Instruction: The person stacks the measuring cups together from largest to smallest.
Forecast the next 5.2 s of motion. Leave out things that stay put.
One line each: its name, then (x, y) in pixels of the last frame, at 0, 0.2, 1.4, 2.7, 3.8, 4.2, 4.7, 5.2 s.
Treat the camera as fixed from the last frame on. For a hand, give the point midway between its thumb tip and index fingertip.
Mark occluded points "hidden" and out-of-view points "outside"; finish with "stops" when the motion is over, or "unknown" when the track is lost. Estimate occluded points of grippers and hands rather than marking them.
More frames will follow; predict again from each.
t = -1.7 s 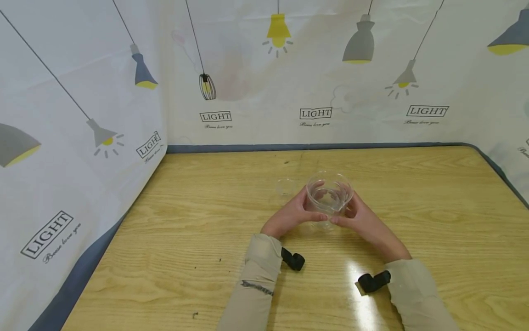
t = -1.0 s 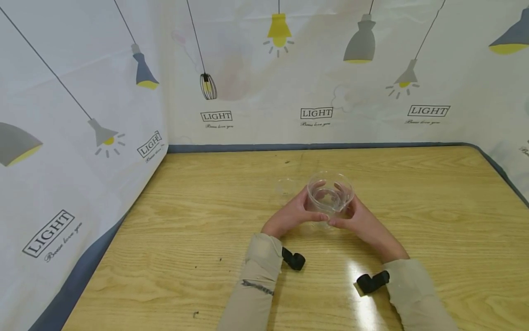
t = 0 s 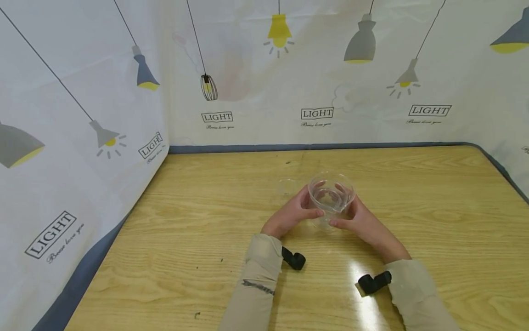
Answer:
left hand: (322, 194) (322, 194) (319, 190) (313, 178) (288, 167) (270, 168) (259, 173) (267, 172)

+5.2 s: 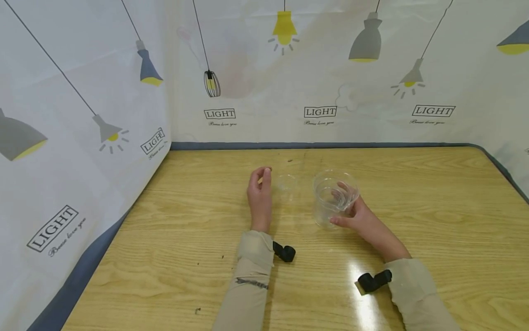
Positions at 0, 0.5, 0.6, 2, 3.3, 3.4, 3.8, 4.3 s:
left hand: (269, 170) (278, 170) (280, 170) (293, 178) stops

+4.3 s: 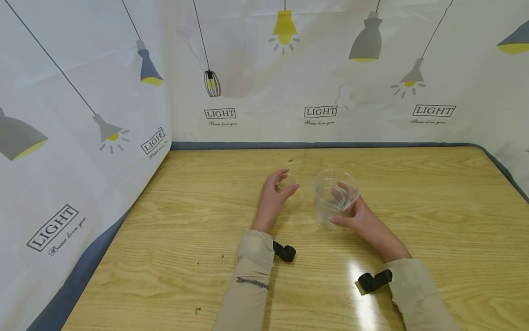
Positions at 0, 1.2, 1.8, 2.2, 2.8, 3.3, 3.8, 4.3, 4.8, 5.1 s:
left hand: (292, 176) (292, 179) (292, 180) (291, 180) (293, 180) (295, 181) (298, 182) stops

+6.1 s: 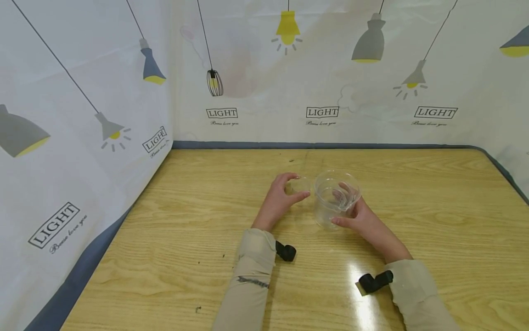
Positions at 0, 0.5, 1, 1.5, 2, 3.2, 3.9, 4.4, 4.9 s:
small clear plastic measuring cup: (298, 188) (300, 185) (302, 183) (301, 182) (302, 179) (303, 175) (305, 174) stops
left hand: (303, 183) (305, 181) (307, 178) (306, 176) (306, 174) (306, 169) (309, 168) stops

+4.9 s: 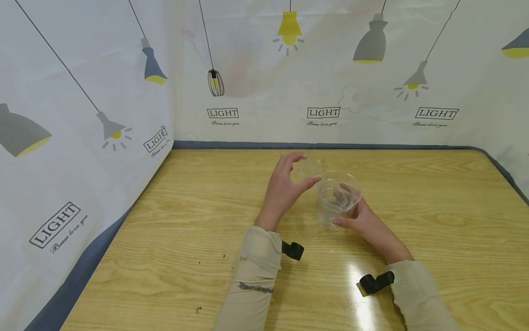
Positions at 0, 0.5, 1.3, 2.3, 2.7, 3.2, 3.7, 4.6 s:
small clear plastic measuring cup: (308, 171) (309, 171) (309, 171) (311, 170) (312, 170) (314, 170) (316, 171) (324, 175)
left hand: (311, 166) (312, 166) (314, 166) (316, 165) (317, 165) (319, 166) (321, 166) (328, 169)

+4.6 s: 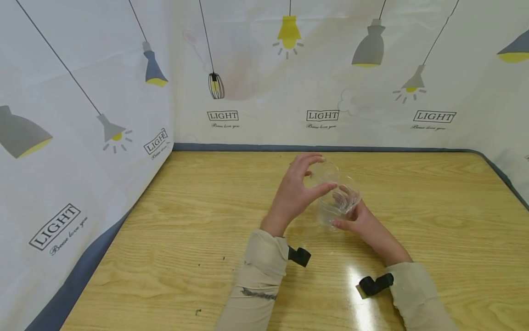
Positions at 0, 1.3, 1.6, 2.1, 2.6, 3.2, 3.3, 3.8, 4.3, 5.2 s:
small clear plastic measuring cup: (323, 177) (330, 180) (331, 182) (331, 187) (330, 190) stops
left hand: (328, 171) (333, 175) (335, 177) (336, 182) (338, 186) (337, 186) (338, 186) (338, 185) (340, 188) (341, 191)

